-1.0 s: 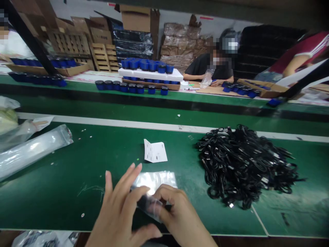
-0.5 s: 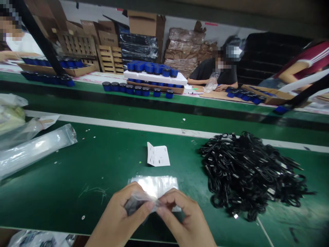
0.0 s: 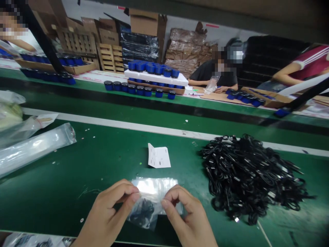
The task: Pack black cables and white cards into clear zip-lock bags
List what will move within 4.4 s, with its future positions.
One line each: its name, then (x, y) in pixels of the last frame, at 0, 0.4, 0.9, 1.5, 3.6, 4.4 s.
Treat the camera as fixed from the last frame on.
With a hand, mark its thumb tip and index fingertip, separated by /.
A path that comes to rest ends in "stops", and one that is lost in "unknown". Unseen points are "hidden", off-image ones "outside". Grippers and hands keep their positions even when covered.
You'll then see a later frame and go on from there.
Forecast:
clear zip-lock bag with black cable: (145, 211) (144, 214) (149, 215) (142, 226) hidden hidden
empty clear zip-lock bag: hidden hidden hidden hidden (139, 204) (132, 205)
right hand: (165, 200)/(165, 211) (158, 196)/(155, 203) (154, 210)/(153, 202) (152, 211)/(148, 223) (151, 233)/(148, 231) (148, 218)/(168, 214)

